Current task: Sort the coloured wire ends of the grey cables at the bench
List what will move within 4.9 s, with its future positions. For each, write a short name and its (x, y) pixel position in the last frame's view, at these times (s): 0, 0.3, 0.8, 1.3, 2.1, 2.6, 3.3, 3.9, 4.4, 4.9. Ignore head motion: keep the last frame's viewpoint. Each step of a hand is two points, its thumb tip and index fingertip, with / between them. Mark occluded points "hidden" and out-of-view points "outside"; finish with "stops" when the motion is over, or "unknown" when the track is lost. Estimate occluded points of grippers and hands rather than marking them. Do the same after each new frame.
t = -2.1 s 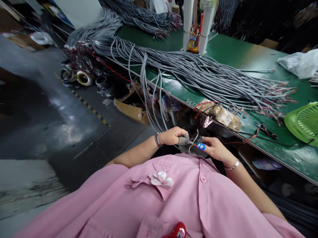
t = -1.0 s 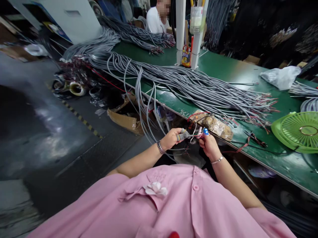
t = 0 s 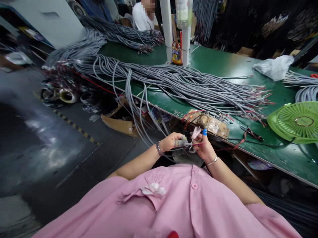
grey cable with coloured wire ends: (188, 144) (183, 154) (177, 160) (187, 141) (187, 165) (180, 153) (179, 161) (183, 153) (182, 155) (188, 139)
left hand: (187, 144)/(186, 146) (181, 153)/(182, 155) (172, 157)/(177, 157) (186, 142)/(186, 143) (183, 161)/(184, 161) (176, 153)/(177, 155) (176, 166)/(177, 166) (181, 156)/(181, 154) (179, 158)/(181, 157) (188, 141)/(188, 138)
right hand: (203, 130)/(195, 136) (204, 133)/(197, 139) (202, 131)/(194, 137) (198, 128)/(194, 134) (203, 133)/(194, 139) (182, 163)/(180, 147) (187, 150)/(189, 153) (189, 158)/(189, 152) (193, 145)/(196, 145) (201, 130)/(197, 138)

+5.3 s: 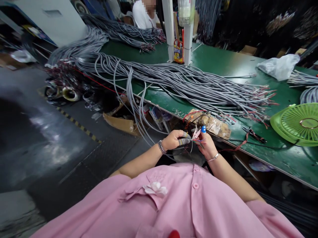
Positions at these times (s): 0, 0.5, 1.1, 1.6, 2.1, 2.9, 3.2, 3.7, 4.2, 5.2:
grey cable with coloured wire ends: (191, 139) (191, 143) (181, 152) (190, 140) (192, 140) (184, 152) (180, 156) (181, 151) hidden hidden
left hand: (190, 142)/(191, 141) (189, 146)/(191, 145) (180, 155)/(181, 153) (189, 143)/(189, 141) (192, 143)/(191, 143) (182, 156)/(182, 155) (178, 160)/(179, 158) (180, 154)/(182, 147) (181, 109)/(183, 100) (190, 171)/(187, 167)
right hand: (203, 127)/(198, 135) (205, 127)/(197, 135) (206, 131)/(197, 136) (202, 129)/(196, 136) (202, 128)/(195, 135) (209, 136)/(201, 140) (208, 138)/(202, 141) (205, 142)/(200, 142) (229, 125)/(222, 126) (225, 129)/(221, 127)

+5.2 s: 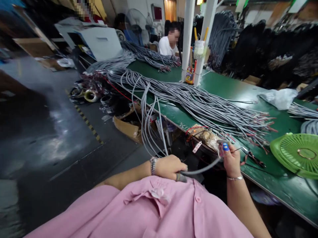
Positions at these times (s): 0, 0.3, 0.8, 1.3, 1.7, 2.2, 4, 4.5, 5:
grey cable with coloured wire ends: (195, 173) (195, 164) (178, 160) (179, 159) (178, 158) (178, 159) (178, 163) (181, 157) (180, 159)
left hand: (185, 181)/(183, 177) (187, 172)/(184, 175) (180, 167)/(179, 166) (179, 163)/(180, 166) (179, 162)/(177, 166) (180, 163)/(178, 166) (167, 144)/(170, 145) (179, 147)/(180, 148) (171, 143)/(170, 148)
right hand: (223, 145)/(220, 144) (221, 157)/(216, 156) (180, 161)/(182, 161) (183, 157)/(185, 155) (182, 156)/(187, 153) (182, 156)/(187, 152) (184, 157)/(185, 158) (184, 158)/(185, 158) (186, 157)/(187, 158)

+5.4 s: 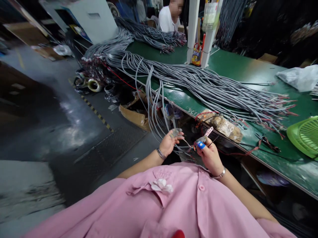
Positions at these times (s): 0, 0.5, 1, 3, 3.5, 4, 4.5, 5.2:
grey cable with coloured wire ends: (190, 148) (178, 133) (189, 145) (200, 143) (192, 144) (202, 137) (202, 139) (191, 152)
left hand: (177, 131)/(179, 131) (177, 134)/(181, 137) (186, 145)/(188, 150) (199, 144)/(198, 145) (191, 145)/(191, 145) (203, 140)/(201, 138) (203, 141)/(201, 140) (190, 153)/(190, 152)
right hand: (199, 143)/(199, 144) (201, 146)/(202, 148) (194, 149)/(191, 149) unknown

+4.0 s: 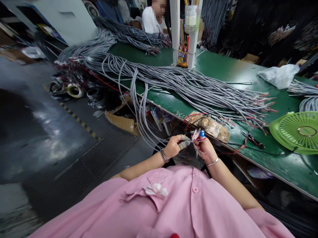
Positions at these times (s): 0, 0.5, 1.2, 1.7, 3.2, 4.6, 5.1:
grey cable with coloured wire ends: (190, 141) (190, 142) (180, 158) (179, 153) (187, 149) (189, 143) (190, 144)
left hand: (191, 144)/(190, 142) (191, 145)/(190, 144) (178, 159)/(179, 158) (178, 156)/(179, 151) (184, 151)/(188, 151) (188, 144)/(190, 144) (188, 147)/(189, 147)
right hand: (201, 131)/(196, 138) (201, 131)/(196, 138) (203, 142)/(196, 146) (192, 155)/(193, 157) (204, 133)/(198, 139) (198, 132)/(196, 138) (201, 132)/(196, 138)

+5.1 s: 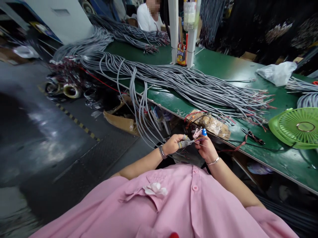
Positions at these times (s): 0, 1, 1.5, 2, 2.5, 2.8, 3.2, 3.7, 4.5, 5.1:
grey cable with coloured wire ends: hidden hidden hidden hidden hidden hidden hidden hidden (189, 151) (182, 152)
small black snips: (254, 137) (254, 136) (206, 157) (202, 147) (250, 138) (248, 135) (249, 134) (248, 134) (252, 139) (249, 141)
right hand: (202, 130)/(198, 136) (256, 138)/(256, 137) (205, 159)/(204, 155) (203, 150)/(205, 155) (249, 140)/(252, 138) (249, 136)/(250, 138) (249, 137)/(252, 141) (248, 136)/(249, 140) (251, 144)/(255, 140) (185, 151)/(184, 145)

